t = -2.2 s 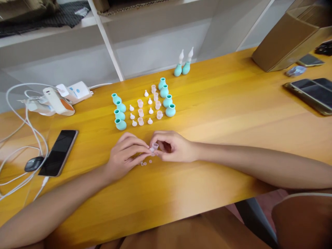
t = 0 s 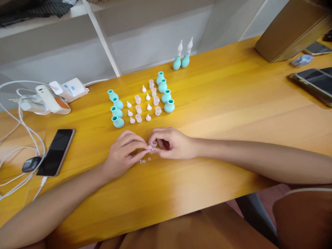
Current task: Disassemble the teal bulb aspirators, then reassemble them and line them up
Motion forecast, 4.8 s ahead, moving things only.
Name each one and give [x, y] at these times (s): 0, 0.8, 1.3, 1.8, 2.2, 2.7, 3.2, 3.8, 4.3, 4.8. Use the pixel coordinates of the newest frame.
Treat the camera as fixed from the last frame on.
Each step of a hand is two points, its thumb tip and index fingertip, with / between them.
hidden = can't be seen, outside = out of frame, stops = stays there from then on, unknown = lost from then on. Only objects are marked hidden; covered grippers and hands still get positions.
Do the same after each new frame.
clear plastic connector cup: [153, 146] [153, 140] [152, 134] [151, 140] [152, 140] [154, 142] [154, 146] stops
white pointed nozzle tip: hidden [138, 141] [140, 139] [140, 141] [143, 142] [147, 143] [148, 147] [149, 150] [149, 149] [146, 150]
left hand: [149, 150]/[150, 149] [131, 144]/[136, 136] [139, 142]/[142, 138] [141, 143]/[142, 140] [144, 145]/[144, 141] [145, 147]/[146, 145] [146, 150]/[150, 150] [146, 151]/[148, 153] [146, 151]/[148, 153] [149, 153]/[149, 149]
right hand: [152, 152]/[152, 149] [152, 145]/[153, 143] [150, 141]/[151, 138] [149, 147]/[151, 143] [150, 148]/[152, 144] [153, 152]/[152, 145] [154, 155]/[153, 147] [152, 158]/[153, 150] stops

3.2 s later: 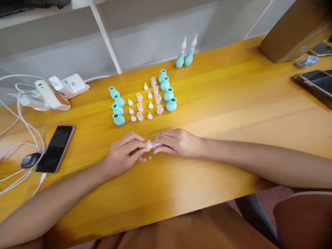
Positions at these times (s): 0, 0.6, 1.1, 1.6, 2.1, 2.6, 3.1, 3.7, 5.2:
clear plastic connector cup: [155, 145] [155, 147] [156, 146] [155, 146] [149, 140] [146, 138] [146, 139] [151, 144] [152, 145]
white pointed nozzle tip: [149, 146] [150, 148] [150, 148] [147, 149] [140, 141] [139, 139] [138, 140] [142, 148] [145, 148]
teal rubber bulb: [171, 104] [171, 104] [171, 104] [171, 104] [171, 104] [170, 106] [164, 125] [164, 139] [162, 140]
left hand: [147, 149]/[151, 148] [147, 149]/[150, 151] [147, 149]/[149, 151] [150, 152]/[150, 147] [141, 144]/[142, 140] [139, 143]/[139, 139] [139, 142]/[139, 139] [145, 150]/[143, 146] [148, 152]/[141, 151]
right hand: [155, 153]/[155, 145] [154, 157]/[154, 149] [154, 156]/[154, 148] [154, 156]/[153, 150] [171, 113]/[168, 117] [169, 113]/[169, 98] [156, 136]/[162, 120] [152, 150]/[159, 140] [156, 137]/[160, 135]

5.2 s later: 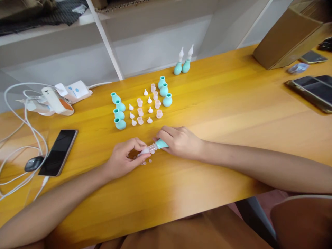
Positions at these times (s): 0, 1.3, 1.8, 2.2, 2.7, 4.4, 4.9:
clear plastic connector cup: [153, 148] [188, 111] [199, 46] [196, 57] stops
white pointed nozzle tip: [145, 151] [194, 111] [198, 40] [196, 51] stops
teal rubber bulb: [162, 144] [179, 109] [201, 53] [196, 62] [194, 65] stops
left hand: [148, 155]/[142, 154] [119, 147]/[138, 141] [130, 158]/[146, 158] [135, 160]/[148, 160] [135, 156]/[149, 161] [137, 154]/[148, 161] [137, 154]/[147, 161]
right hand: [156, 140]/[160, 139] [164, 112]/[169, 103] [193, 52]/[199, 55] [186, 66]/[196, 64] [185, 64]/[195, 64] unknown

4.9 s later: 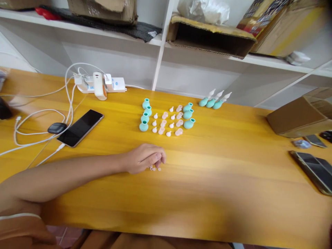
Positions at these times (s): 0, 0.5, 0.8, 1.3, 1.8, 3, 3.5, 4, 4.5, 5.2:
white pointed nozzle tip: [169, 134] [169, 134] [169, 134] [169, 133] [167, 145] [171, 151] [170, 151] [170, 152] [170, 152] [164, 152]
left hand: [162, 156]/[164, 167] [155, 146]/[160, 149] [154, 158]/[159, 157] [154, 161]/[160, 160] [163, 152]/[162, 150] [166, 151]/[161, 149] [164, 153]/[162, 150] [167, 152]/[163, 150] [168, 153]/[164, 150] [161, 152]/[162, 151]

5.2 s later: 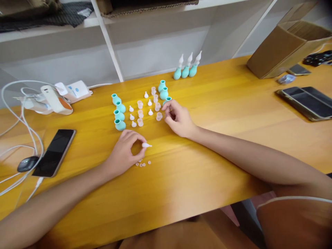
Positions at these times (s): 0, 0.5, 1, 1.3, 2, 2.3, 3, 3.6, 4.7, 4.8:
clear plastic connector cup: [159, 116] [158, 121] [158, 130] [154, 137] [151, 149] [152, 150] [151, 152] [152, 146] [155, 135] [157, 139]
tiny clear ring: [149, 163] [147, 158] [145, 153] [143, 150] [147, 151] [148, 153] [148, 153] hidden hidden hidden
left hand: [144, 146]/[145, 145] [147, 160]/[150, 159] [146, 160]/[149, 161] [142, 150]/[142, 150] [146, 153]/[145, 150] [148, 155]/[146, 150] [149, 157]/[145, 150] [145, 152]/[144, 147] [143, 146]/[146, 141] [145, 147]/[146, 144]
right hand: [163, 116]/[163, 113] [158, 126]/[157, 124] [156, 134]/[153, 130] [153, 144]/[152, 131] [151, 158]/[148, 146] [152, 156]/[148, 149] [153, 157]/[150, 153] [153, 151]/[150, 141] [150, 145]/[151, 140] [150, 145]/[149, 144]

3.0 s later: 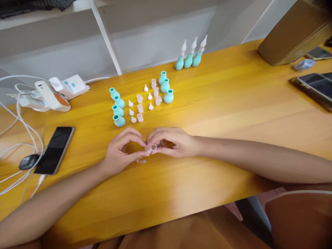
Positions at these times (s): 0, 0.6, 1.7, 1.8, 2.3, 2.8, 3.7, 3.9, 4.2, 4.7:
white pointed nozzle tip: hidden hidden [142, 140] [143, 142] [149, 144] [150, 145] [152, 151] [154, 151] [154, 152] [146, 150]
clear plastic connector cup: [151, 149] [152, 142] [155, 131] [158, 135] [156, 143] [155, 144] hidden hidden hidden [151, 147]
left hand: [149, 154]/[145, 147] [144, 149]/[143, 144] [143, 142]/[145, 137] [144, 144]/[146, 141] [148, 148]/[148, 145] [149, 148]/[146, 149] [148, 155]/[149, 159] [149, 156]/[150, 160] [150, 157]/[150, 162] [147, 152]/[147, 149]
right hand: [154, 154]/[149, 150] [153, 148]/[150, 138] [150, 141]/[152, 135] [150, 142]/[149, 140] [148, 146]/[147, 144] [149, 143]/[144, 138] [154, 146]/[150, 143] [154, 148]/[151, 145] [154, 149]/[151, 147] [144, 152]/[144, 140]

